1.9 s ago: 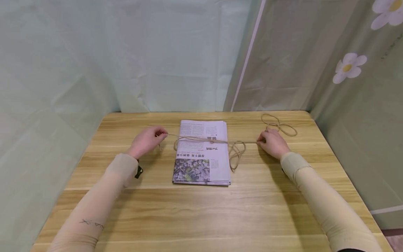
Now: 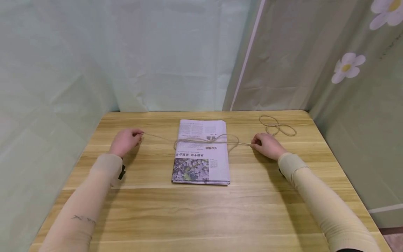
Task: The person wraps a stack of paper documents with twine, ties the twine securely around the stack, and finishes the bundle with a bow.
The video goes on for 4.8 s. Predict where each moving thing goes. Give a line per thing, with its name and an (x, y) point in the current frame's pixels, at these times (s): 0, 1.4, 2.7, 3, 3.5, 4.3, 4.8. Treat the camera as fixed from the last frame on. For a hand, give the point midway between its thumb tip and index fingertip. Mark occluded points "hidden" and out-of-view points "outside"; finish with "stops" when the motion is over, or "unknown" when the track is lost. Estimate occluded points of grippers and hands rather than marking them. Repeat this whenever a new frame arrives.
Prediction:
left hand: (135, 134) (165, 142) (169, 137) (172, 144) (170, 149) (173, 145) (172, 146)
right hand: (246, 145) (246, 145) (228, 144) (223, 147) (223, 149) (229, 148) (235, 148)

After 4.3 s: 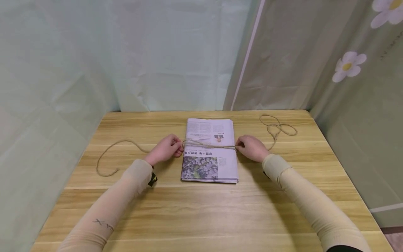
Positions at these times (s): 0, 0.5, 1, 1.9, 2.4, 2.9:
left hand: (174, 144) (173, 146) (171, 146) (172, 152) (179, 166) unknown
right hand: (230, 148) (236, 147) (238, 147) (238, 141) (234, 131) unknown

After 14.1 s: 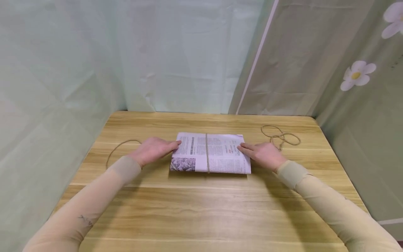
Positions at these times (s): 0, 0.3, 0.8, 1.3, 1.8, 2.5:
right hand: (238, 150) (236, 149) (235, 149) (232, 151) (237, 152) (245, 141)

